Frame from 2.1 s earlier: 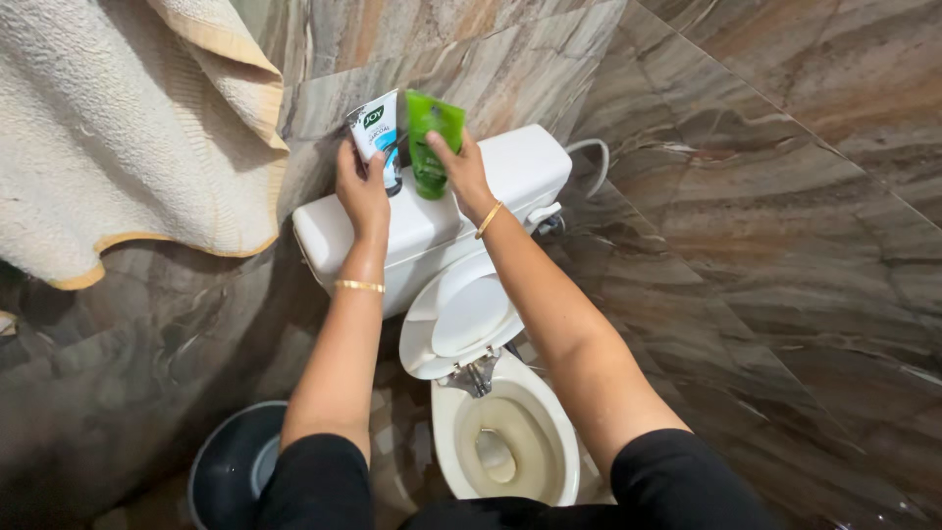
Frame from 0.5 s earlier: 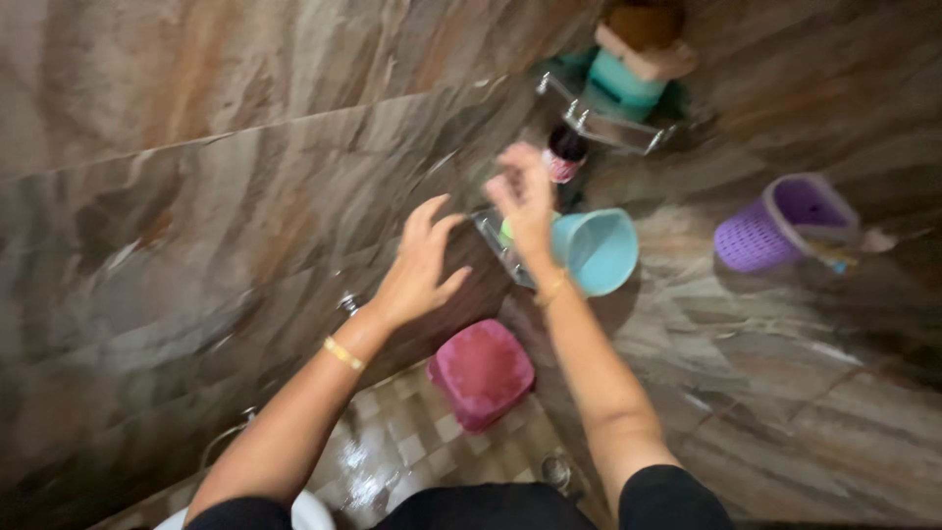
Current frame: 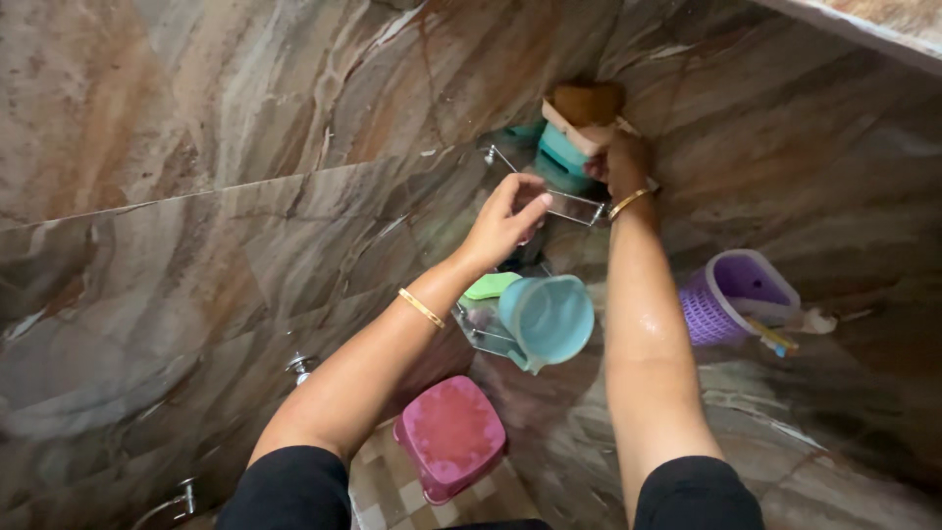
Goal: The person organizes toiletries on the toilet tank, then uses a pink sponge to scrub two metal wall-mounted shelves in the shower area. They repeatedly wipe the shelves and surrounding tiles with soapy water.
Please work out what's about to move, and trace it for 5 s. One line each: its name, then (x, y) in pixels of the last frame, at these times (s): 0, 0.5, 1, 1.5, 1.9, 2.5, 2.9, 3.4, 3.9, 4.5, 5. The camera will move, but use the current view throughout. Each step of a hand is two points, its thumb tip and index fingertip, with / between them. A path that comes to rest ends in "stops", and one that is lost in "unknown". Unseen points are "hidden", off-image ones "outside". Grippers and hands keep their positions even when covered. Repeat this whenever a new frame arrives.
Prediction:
cream soap dish with soap bars: (586, 115) (571, 135) (389, 255) (312, 327) (166, 471) outside outside outside hidden hidden hidden
turquoise soap case: (564, 159) (564, 159) (536, 161) (568, 154) (384, 193) outside hidden hidden hidden hidden hidden
left hand: (547, 201)/(543, 190) (460, 132)/(500, 148) (311, 262)/(388, 238) (245, 326)/(320, 297) (81, 492)/(178, 418) outside outside outside unknown
right hand: (613, 125)/(597, 142) (619, 148)/(597, 138) (522, 156)/(554, 116) (550, 179)/(568, 171) (438, 189)/(426, 180) outside outside outside outside outside outside

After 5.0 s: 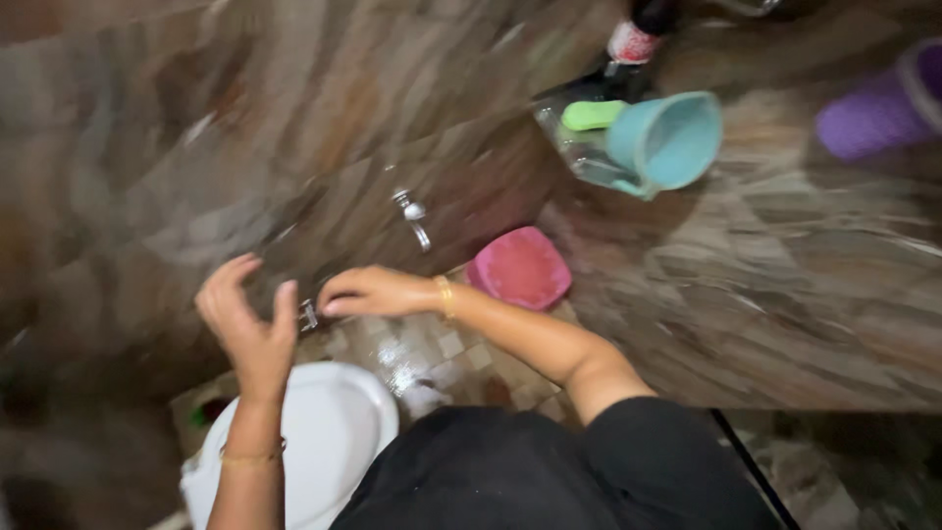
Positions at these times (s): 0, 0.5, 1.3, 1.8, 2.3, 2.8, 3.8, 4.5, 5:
dark bottle with red cap: (634, 40) (634, 40) outside outside (452, 211) (344, 331) (283, 415) (310, 432) (310, 432)
small clear bottle with white cap: hidden hidden hidden (656, 17) (619, 43) (504, 71) (306, 386) (342, 390) (342, 390)
light green scrub brush: (592, 115) (592, 115) (592, 115) (592, 115) (592, 115) (592, 115) (592, 115) (592, 115) (691, 83)
light blue plastic mug: (665, 141) (753, 80) (755, 60) (755, 60) (755, 60) (755, 60) hidden (779, 83) (832, 162)
left hand: (289, 287)/(254, 264) (725, 78)/(723, 27) outside outside (451, 150)/(449, 170) (335, 288)/(332, 313) (305, 408)/(271, 403) (635, 111)/(625, 78) (676, 88)/(687, 59)
right hand: (329, 311)/(323, 307) (823, 57)/(882, 33) outside outside (628, 33)/(629, 28) (500, 91)/(520, 17) (356, 381)/(334, 378) (739, 109)/(801, 81) (830, 154)/(849, 145)

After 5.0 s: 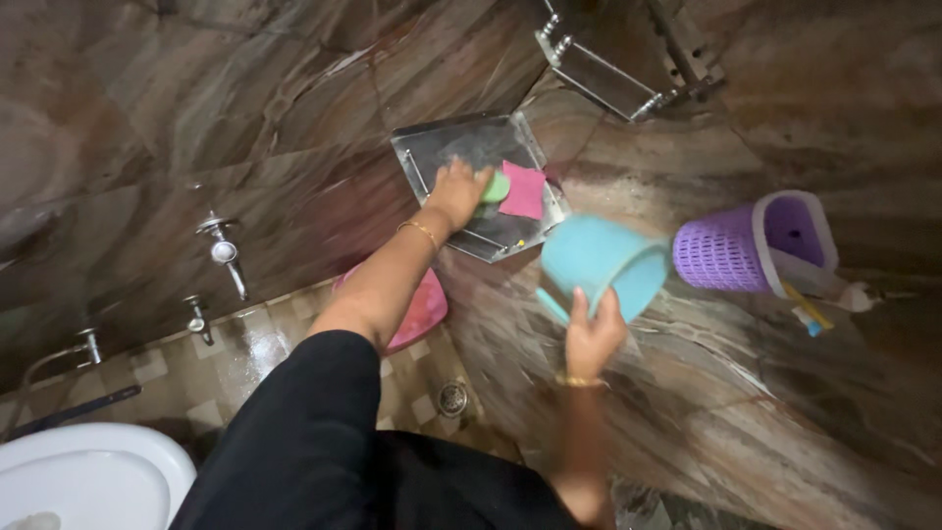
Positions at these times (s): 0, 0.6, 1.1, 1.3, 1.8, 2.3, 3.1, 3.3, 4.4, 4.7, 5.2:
light green scrub brush: (492, 185) (268, 458) outside outside stops
light blue plastic mug: (603, 269) (360, 328) (274, 408) (278, 382) (333, 328) (316, 345) outside outside outside stops
pink sponge pad: (523, 190) (523, 190) (523, 190) (523, 190) (523, 190) (498, 208) outside outside outside outside outside
left hand: (478, 188)/(489, 162) (293, 447)/(267, 442) (197, 491)/(159, 495) (227, 429)/(262, 431) (328, 356)/(336, 364) (350, 361)/(323, 339) outside outside outside outside outside
right hand: (577, 290)/(592, 283) (364, 381)/(365, 367) (292, 458)/(286, 447) (293, 435)/(284, 431) (359, 298)/(355, 287) (492, 200)/(498, 194) (77, 464)/(71, 464) outside outside outside outside

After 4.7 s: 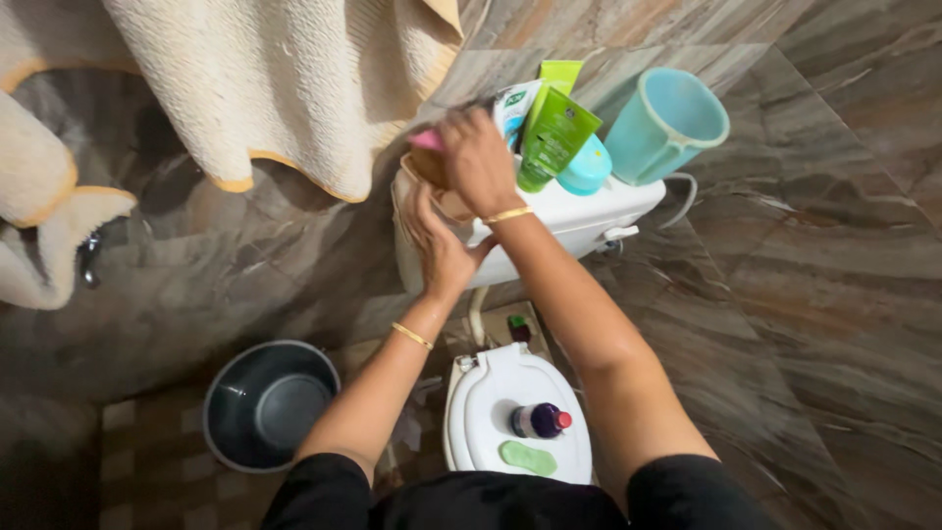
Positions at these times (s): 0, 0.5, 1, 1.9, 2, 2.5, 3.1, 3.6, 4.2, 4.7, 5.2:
cream soap dish with soap bars: (434, 180) (502, 201) (516, 222) (487, 189) (491, 193) (534, 160) hidden hidden hidden hidden hidden
pink sponge pad: (428, 141) (516, 168) (496, 202) (483, 148) (482, 164) (603, 178) outside outside outside outside outside
left hand: (495, 230)/(424, 191) (528, 235)/(440, 178) (525, 248)/(447, 186) (502, 222)/(432, 171) (503, 224)/(436, 173) (548, 219)/(471, 177) (939, 252)/outside outside outside outside outside
right hand: (429, 157)/(433, 136) (502, 174)/(490, 154) (483, 203)/(473, 185) (469, 172)/(482, 142) (466, 179)/(478, 150) (580, 172)/(560, 160) (909, 308)/(913, 267) outside outside outside outside

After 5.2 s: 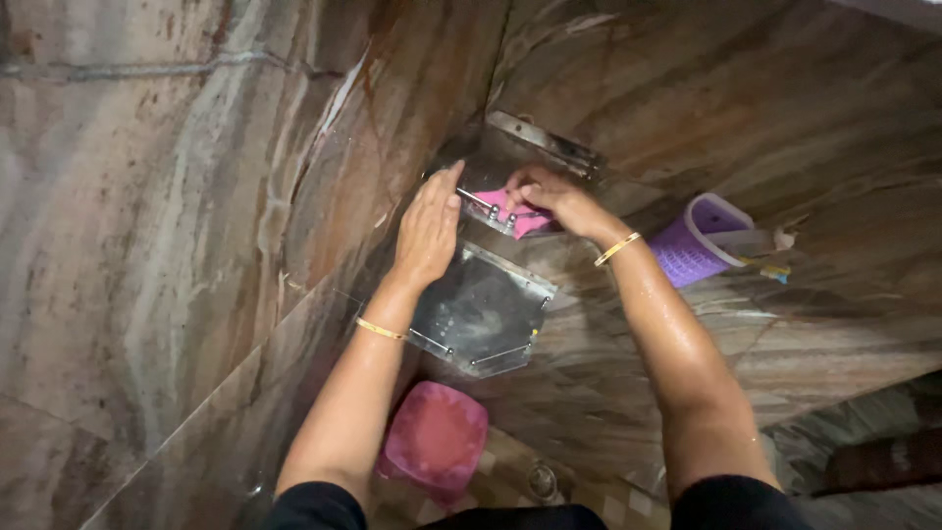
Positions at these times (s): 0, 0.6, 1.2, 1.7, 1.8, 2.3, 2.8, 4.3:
pink sponge pad: (514, 211) (456, 183) (480, 159) (541, 167) (541, 151) (538, 175) (471, 189) (484, 207)
left hand: (453, 197)/(457, 164) (442, 202)/(438, 169) (443, 206)/(440, 178) (450, 207)/(445, 177) (451, 208)/(444, 176) (448, 209)/(442, 179) (416, 214)/(416, 181) (448, 296)/(443, 245)
right hand: (522, 188)/(507, 190) (457, 191)/(438, 174) (475, 180)/(454, 159) (526, 179)/(533, 181) (506, 172)/(505, 163) (537, 194)/(521, 189) (490, 211)/(466, 198) (499, 214)/(487, 215)

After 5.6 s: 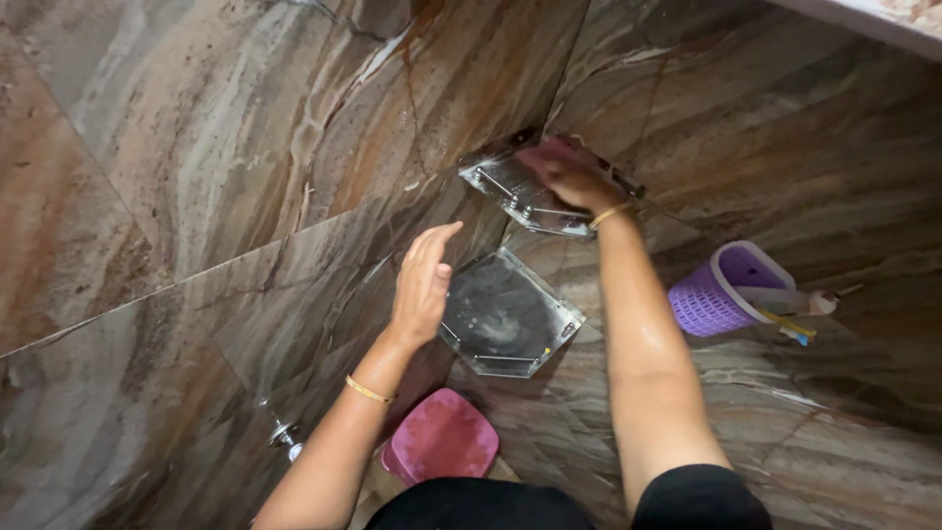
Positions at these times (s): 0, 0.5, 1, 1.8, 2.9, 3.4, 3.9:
pink sponge pad: (549, 156) (500, 158) (586, 183) (539, 154) (561, 188) (556, 211) (589, 197)
left hand: (444, 264)/(455, 223) (460, 271)/(472, 231) (444, 266)/(460, 231) (463, 265)/(481, 228) (458, 266)/(477, 232) (482, 263)/(501, 234) (482, 259)/(500, 225)
right hand: (525, 165)/(509, 160) (503, 188)/(485, 171) (580, 175)/(567, 187) (529, 180)/(526, 154) (554, 190)/(590, 201) (562, 205)/(561, 198) (581, 202)/(595, 201)

